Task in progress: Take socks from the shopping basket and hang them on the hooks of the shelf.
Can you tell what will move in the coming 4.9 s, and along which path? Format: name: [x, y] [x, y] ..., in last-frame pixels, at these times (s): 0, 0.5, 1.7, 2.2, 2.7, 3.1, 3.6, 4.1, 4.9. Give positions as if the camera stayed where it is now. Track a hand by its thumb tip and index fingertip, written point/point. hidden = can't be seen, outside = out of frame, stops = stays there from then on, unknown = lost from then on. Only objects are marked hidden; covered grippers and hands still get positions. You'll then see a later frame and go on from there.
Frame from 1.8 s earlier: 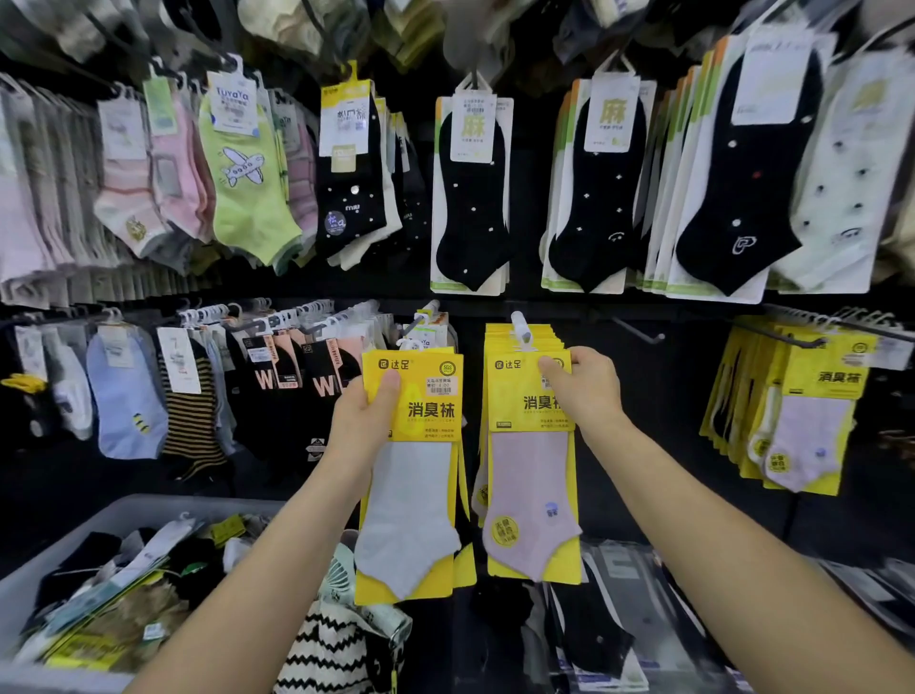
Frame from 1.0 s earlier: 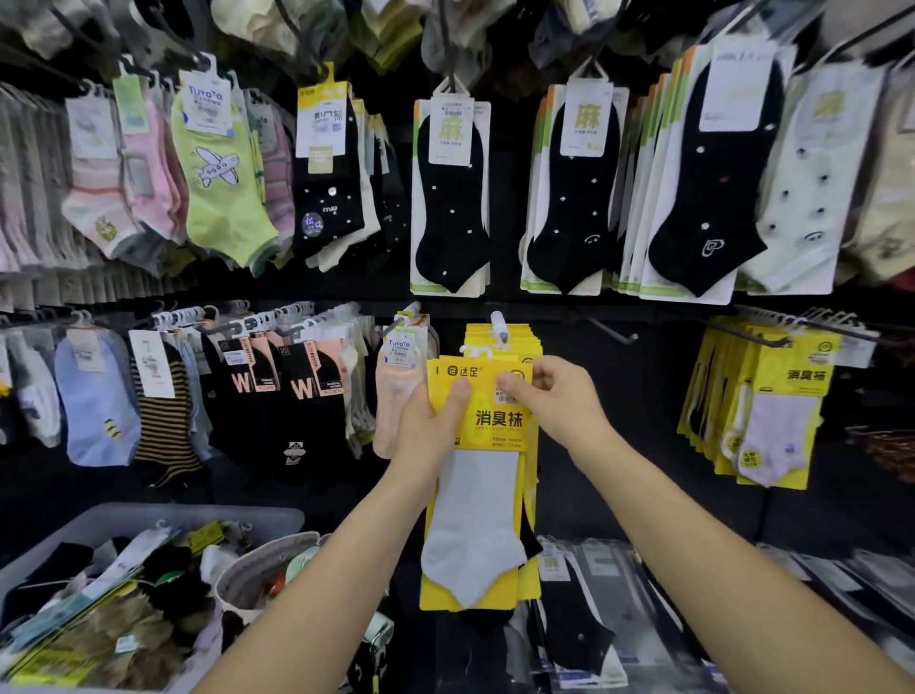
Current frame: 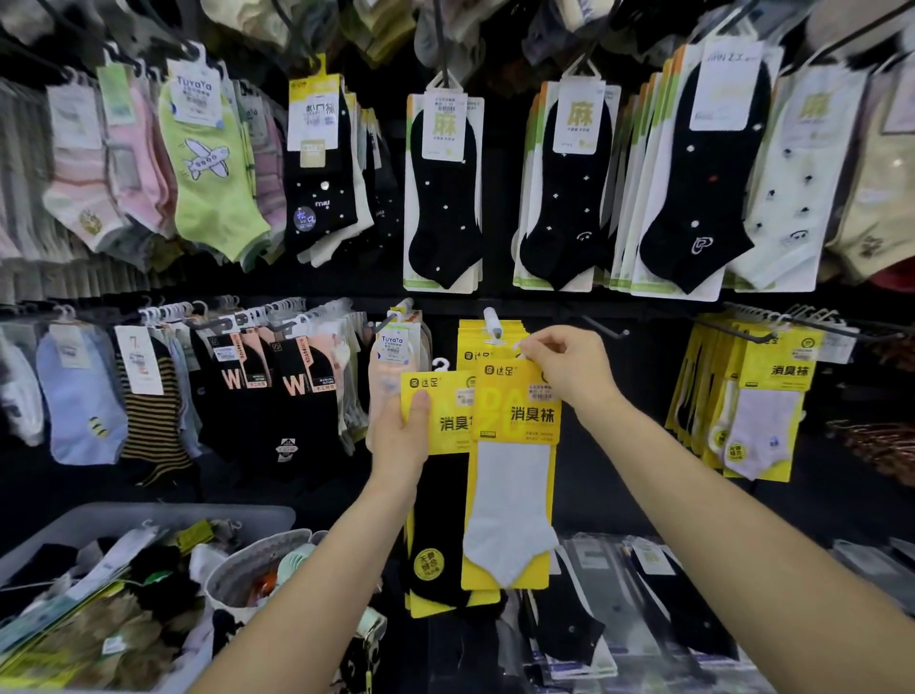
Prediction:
pale grey socks on yellow card: [512, 472] [476, 435] hidden hidden hidden hidden hidden hidden hidden
black ankle socks on yellow card: [440, 491] [384, 484] [497, 445] [498, 441] hidden hidden hidden hidden hidden
black ankle socks on yellow card: hidden hidden [413, 484] [423, 480] [494, 472] [499, 452] [492, 447] [486, 432] [471, 432]
left hand: [419, 390]/[437, 392] [353, 386]/[370, 392] [387, 393]/[401, 401] [406, 379]/[422, 384] [482, 378]/[482, 381] [461, 387]/[450, 379] [480, 369]/[482, 356] [477, 359]/[482, 344] outside/[459, 681]
right hand: [522, 339]/[517, 348] [504, 326]/[495, 333] [509, 322]/[507, 331] [515, 309]/[509, 319] [509, 336]/[511, 342] [491, 326]/[494, 329] [511, 370]/[510, 349] [505, 365]/[517, 343] outside

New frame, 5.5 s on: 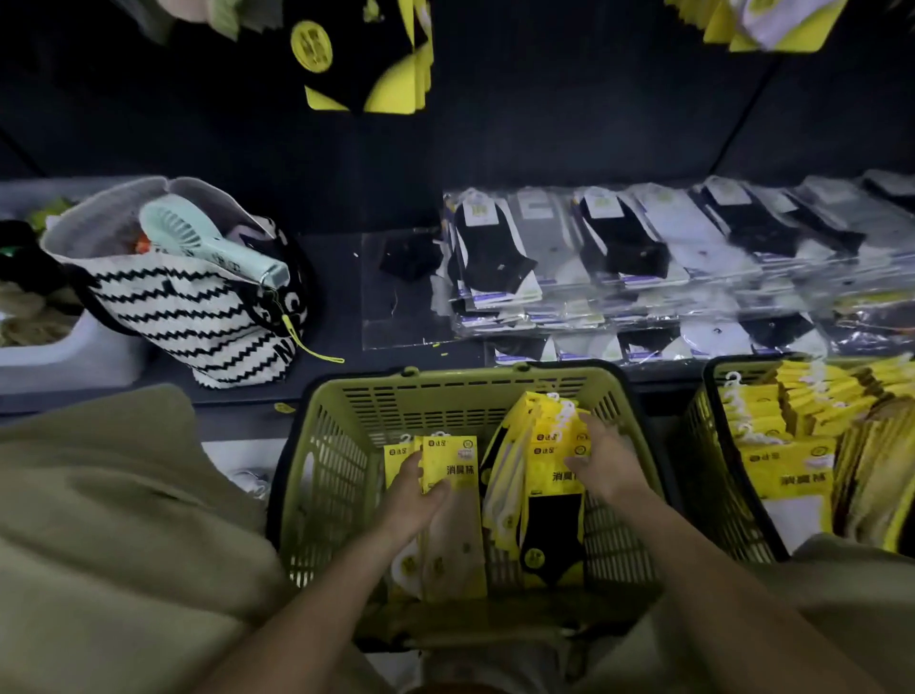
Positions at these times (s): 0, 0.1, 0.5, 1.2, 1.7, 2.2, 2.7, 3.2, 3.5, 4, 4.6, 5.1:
black ankle socks on yellow card: [553, 501] [554, 503] [550, 516] [478, 450] [418, 254] outside outside hidden hidden hidden hidden hidden
pink socks on yellow card: hidden hidden hidden hidden [372, 298] [292, 20] outside outside outside outside hidden hidden
left hand: [447, 479]/[419, 448] [449, 478]/[420, 447] [451, 479]/[424, 455] [483, 420]/[476, 399] [414, 191]/[418, 193] outside outside outside outside outside outside outside
right hand: [563, 458]/[579, 411] [555, 459]/[573, 405] [558, 475]/[568, 446] [494, 399]/[503, 369] [473, 194]/[478, 196] outside outside outside outside outside outside outside

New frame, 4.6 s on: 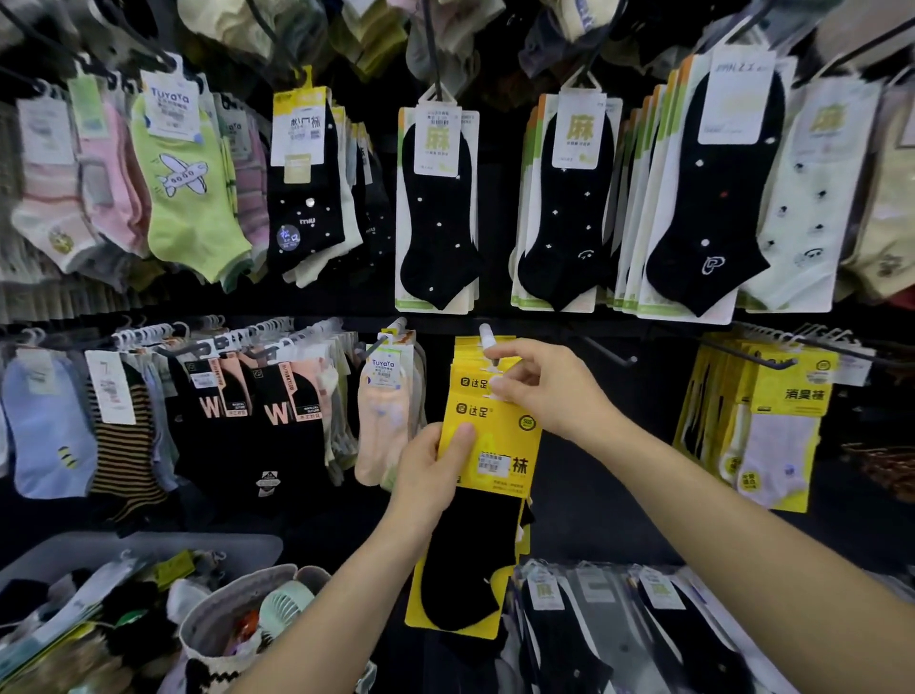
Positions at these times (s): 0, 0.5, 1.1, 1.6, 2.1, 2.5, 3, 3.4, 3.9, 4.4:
black no-show socks on yellow card: [475, 515] [496, 487] [487, 474] [483, 561] stops
left hand: [470, 422]/[479, 436] [476, 406]/[480, 426] [470, 404]/[467, 373] [448, 515]/[444, 495] outside outside outside outside outside outside
right hand: [490, 377]/[482, 354] [502, 352]/[502, 352] [511, 392]/[510, 377] [535, 513]/[542, 484] outside outside outside outside outside outside

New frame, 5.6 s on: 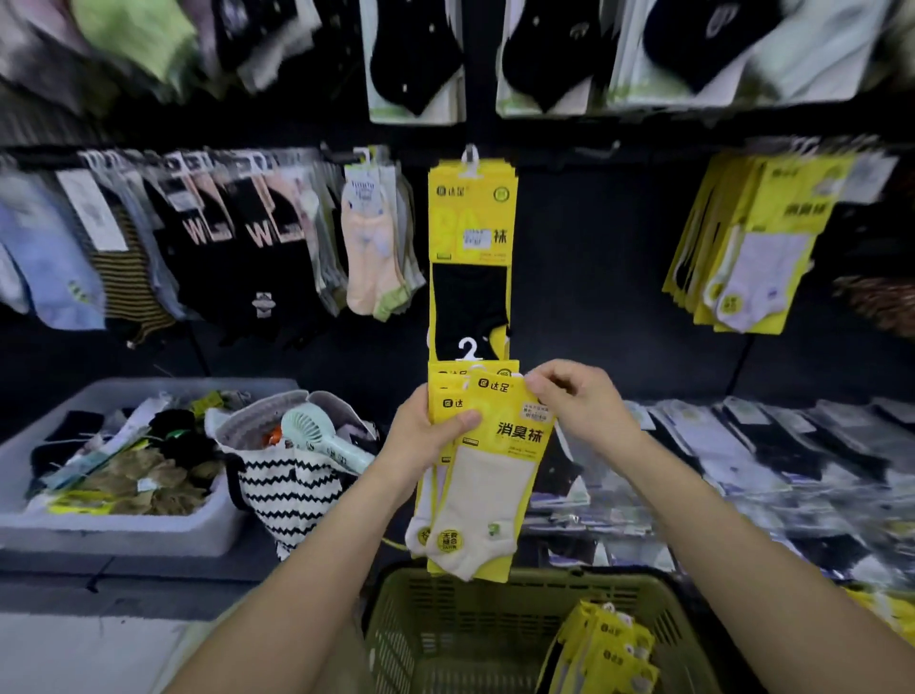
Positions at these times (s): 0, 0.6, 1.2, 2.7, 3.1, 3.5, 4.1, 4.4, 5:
cream socks on yellow card: [490, 478] [484, 354] [472, 289] hidden hidden hidden [486, 329] hidden hidden
lilac socks on yellow card: hidden hidden [385, 344] [476, 347] [461, 341] [442, 339] [440, 299] [472, 291] [490, 321]
white butterfly socks on yellow card: hidden hidden hidden hidden hidden hidden [361, 309] [350, 321] [421, 335]
grey socks with red letter on yellow card: hidden hidden hidden hidden hidden hidden [306, 206] [309, 205] [401, 226]
left hand: [477, 412]/[462, 389] [459, 278]/[461, 261] [367, 247]/[373, 245] [474, 244]/[473, 236] [439, 243]/[450, 241] [415, 247]/[428, 241] [320, 223]/[327, 216] [321, 228]/[329, 225] [422, 237]/[428, 234]
right hand: [523, 375]/[521, 381] [512, 214]/[507, 224] [474, 149]/[468, 161] [484, 212]/[494, 220] [488, 195]/[489, 201] [465, 194]/[468, 200] [490, 159]/[489, 167] [475, 154]/[475, 165] [462, 183]/[466, 187]

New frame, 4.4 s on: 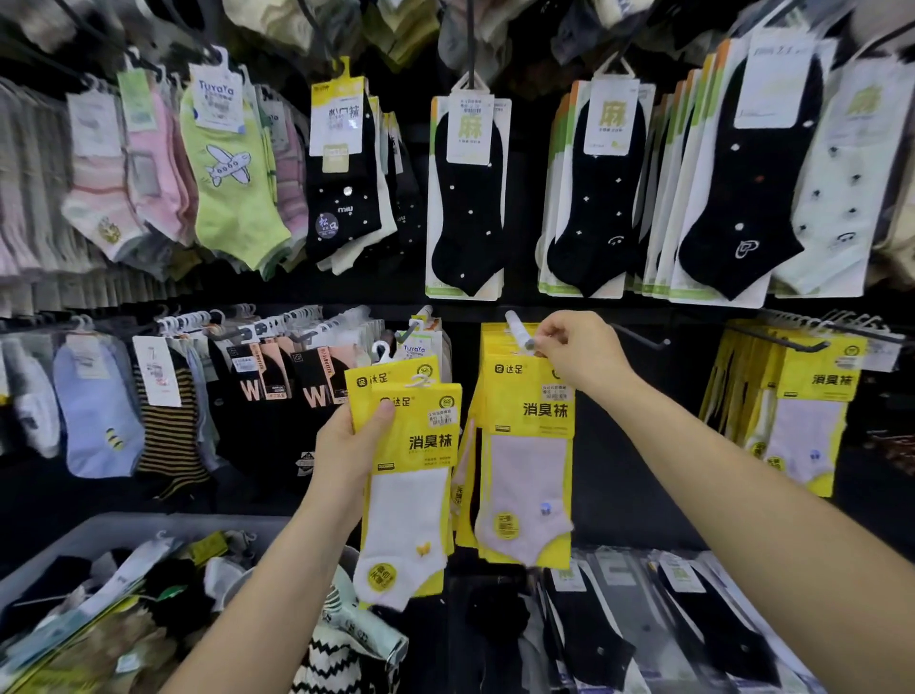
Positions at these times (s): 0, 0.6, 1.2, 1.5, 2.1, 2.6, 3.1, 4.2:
lilac socks on yellow card: [526, 461] [556, 506] hidden hidden hidden hidden hidden hidden
white butterfly socks on yellow card: [406, 497] [487, 523] [525, 484] [527, 467] hidden hidden hidden hidden
grey socks with red letter on yellow card: [375, 379] [464, 403] [463, 488] [414, 504] [527, 515] [526, 482] [523, 483] [531, 476]
left hand: [384, 401]/[391, 396] [486, 416]/[489, 409] [458, 400]/[471, 400] [400, 403]/[411, 416] [530, 418]/[534, 426] [499, 395]/[496, 387] [497, 401]/[496, 397] [504, 414]/[513, 405]
right hand: [531, 334]/[531, 344] [530, 373]/[534, 376] [554, 339]/[553, 351] [533, 334]/[537, 351] [557, 375]/[554, 384] [535, 338]/[536, 350] [540, 343]/[538, 355] [522, 460]/[545, 402]

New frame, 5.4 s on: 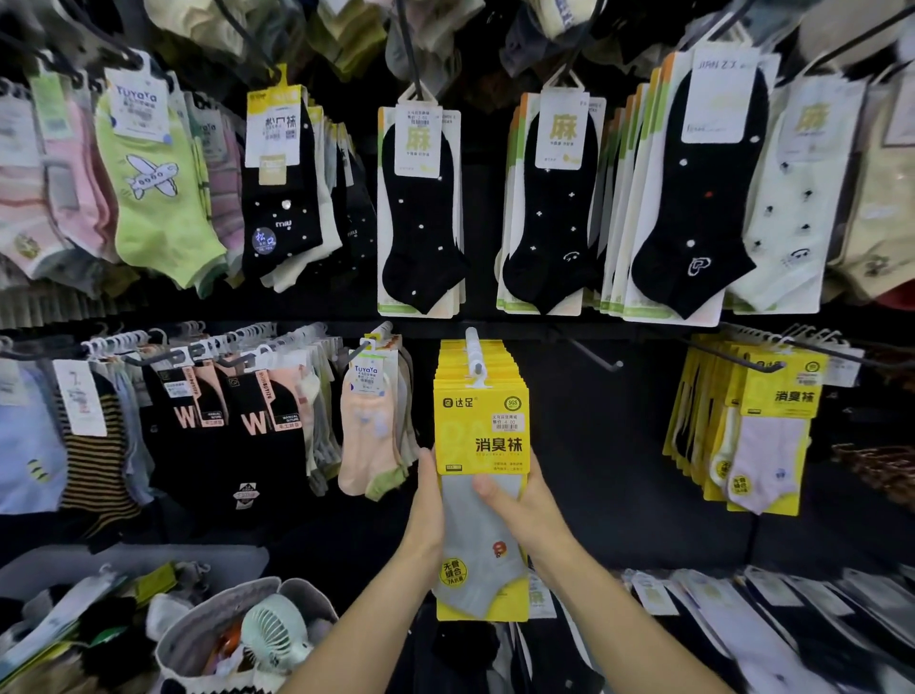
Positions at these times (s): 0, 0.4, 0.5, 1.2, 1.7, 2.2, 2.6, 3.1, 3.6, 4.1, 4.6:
grey socks with red letter on yellow card: [482, 502] [480, 504] [481, 503] [470, 567] stops
bunch of yellow sock packs with cream pair in front: hidden hidden hidden outside outside outside outside outside outside outside [503, 650]
left hand: [429, 442]/[485, 447] [426, 458]/[472, 465] [417, 468]/[454, 467] outside outside outside outside outside outside [508, 669]/[486, 628] [479, 552]/[467, 515]
right hand: [468, 483]/[497, 438] [469, 512]/[489, 463] [481, 520]/[510, 467] outside outside outside outside outside outside [559, 613]/[571, 606] [523, 466]/[527, 477]

